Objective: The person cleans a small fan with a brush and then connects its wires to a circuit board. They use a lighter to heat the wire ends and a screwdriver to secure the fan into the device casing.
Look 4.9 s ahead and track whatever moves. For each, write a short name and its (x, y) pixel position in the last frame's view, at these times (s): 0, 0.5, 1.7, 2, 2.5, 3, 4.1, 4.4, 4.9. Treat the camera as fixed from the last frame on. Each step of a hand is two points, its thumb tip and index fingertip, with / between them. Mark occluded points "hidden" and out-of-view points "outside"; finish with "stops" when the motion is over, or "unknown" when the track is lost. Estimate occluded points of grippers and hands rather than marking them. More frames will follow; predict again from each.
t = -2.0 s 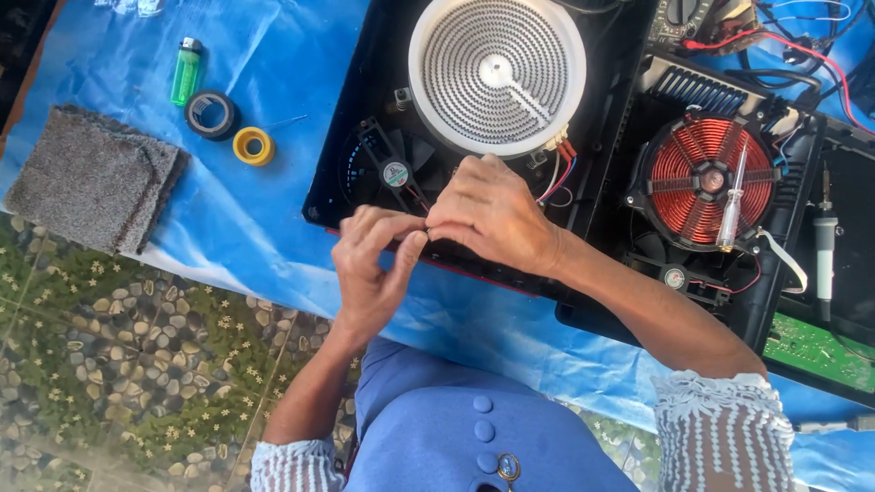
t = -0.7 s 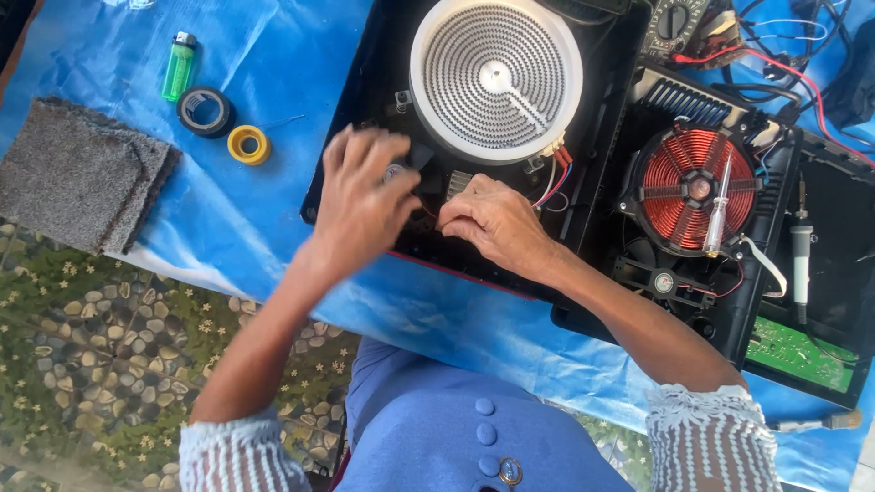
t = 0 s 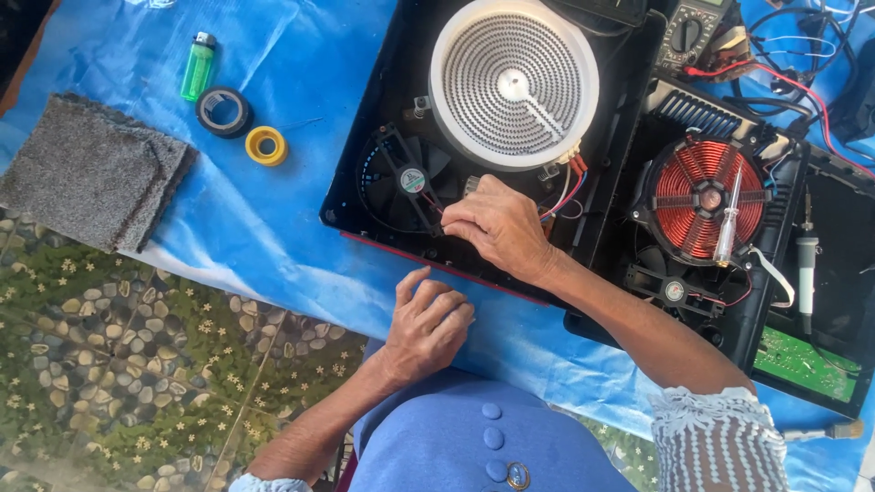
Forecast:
right hand: (441, 221)/(438, 223) (441, 218)/(438, 220) (428, 217)/(446, 224) (436, 234)/(445, 221) (438, 230)/(452, 226) (437, 228)/(452, 223) (425, 227)/(446, 230) (424, 231)/(443, 230) (436, 234)/(438, 212)

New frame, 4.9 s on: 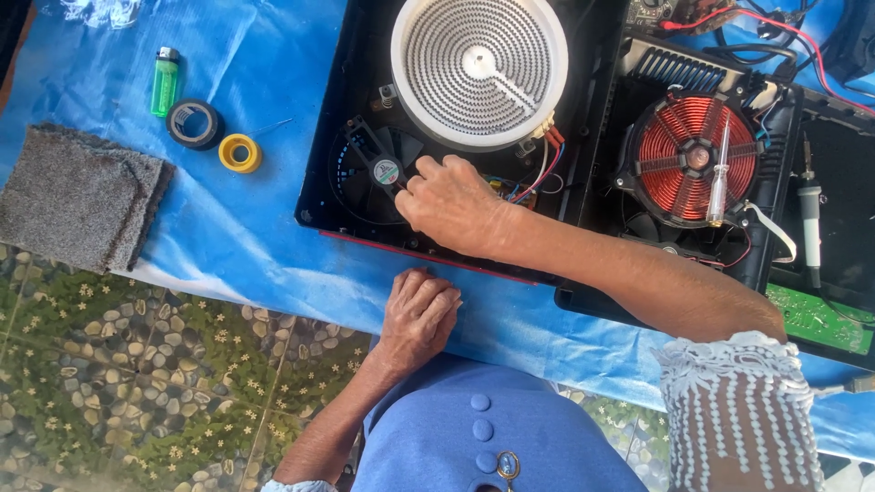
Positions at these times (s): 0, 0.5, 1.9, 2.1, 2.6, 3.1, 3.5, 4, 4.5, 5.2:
small metal screw: hidden hidden hidden hidden hidden hidden hidden (529, 321) (523, 309) (515, 293)
left hand: (460, 297)/(458, 294) (452, 300)/(456, 294) (525, 310)/(525, 304) (527, 303)/(527, 304) (527, 302)/(531, 304) (538, 307)/(535, 307) (523, 310)/(520, 305) (532, 320)/(531, 316) (512, 317)/(508, 309) (517, 298)/(514, 290)
right hand: (419, 224)/(417, 201) (415, 211)/(427, 203) (550, 298)/(546, 304) (561, 297)/(554, 296) (563, 302)/(560, 295) (590, 303)/(562, 292) (545, 300)/(541, 297) (570, 299)/(569, 294) (705, 272)/(704, 269) (748, 245)/(770, 234)

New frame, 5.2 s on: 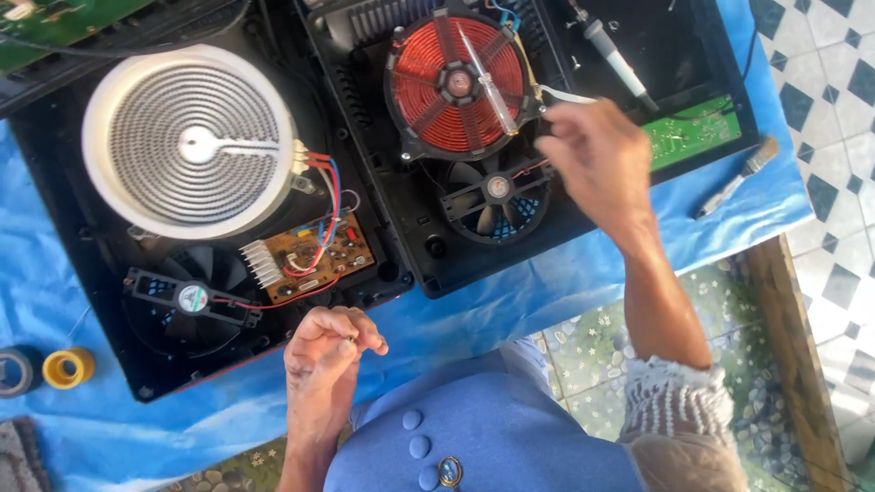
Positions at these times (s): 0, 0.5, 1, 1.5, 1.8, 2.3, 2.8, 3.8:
clear-handled tester screwdriver: (488, 85) (498, 77) (498, 52) (266, 314) (333, 240) (289, 262) (325, 285) (378, 319)
small metal screw: (351, 339) (330, 322) (232, 354) (248, 331) (235, 339) (216, 354) (197, 368) hidden
left hand: (353, 344)/(351, 336) (329, 327)/(345, 320) (232, 359)/(239, 346) (237, 342)/(252, 327) (245, 323)/(259, 309) (220, 349)/(226, 341) (193, 359)/(189, 372) (242, 312)/(246, 318)
right hand: (541, 137)/(548, 117) (514, 111)/(534, 108) (558, 52)/(550, 23) (251, 324)/(236, 307) (241, 329)/(220, 323) (178, 376)/(202, 364) (259, 334)/(190, 363) (401, 363)/(383, 365)

